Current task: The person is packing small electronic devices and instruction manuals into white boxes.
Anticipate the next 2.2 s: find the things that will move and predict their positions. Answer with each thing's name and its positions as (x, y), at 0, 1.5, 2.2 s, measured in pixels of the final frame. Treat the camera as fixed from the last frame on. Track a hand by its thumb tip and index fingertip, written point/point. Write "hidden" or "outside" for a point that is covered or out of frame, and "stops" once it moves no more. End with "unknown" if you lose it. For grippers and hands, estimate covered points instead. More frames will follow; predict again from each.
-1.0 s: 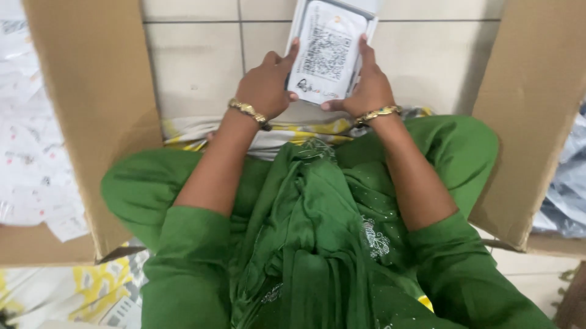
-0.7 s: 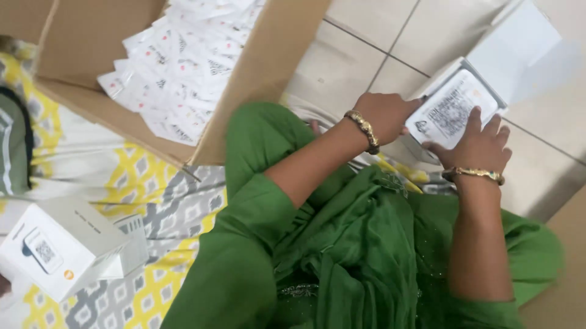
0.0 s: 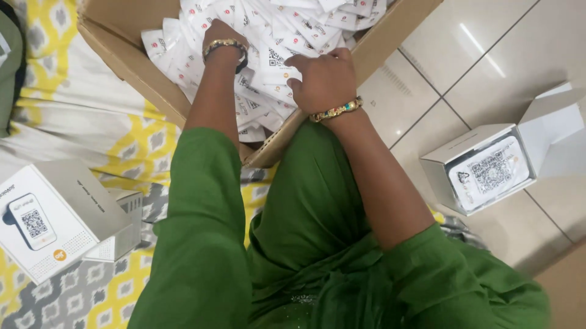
white box with hinged lid: (481, 170) (518, 194) (494, 182)
QR code card in plastic sleeve: (279, 60) (514, 191) (506, 188)
left hand: (238, 39)/(219, 34) (477, 189)/(501, 168) (480, 208)/(507, 169)
right hand: (292, 82)/(289, 67) (507, 220)/(556, 212) outside/(560, 163)

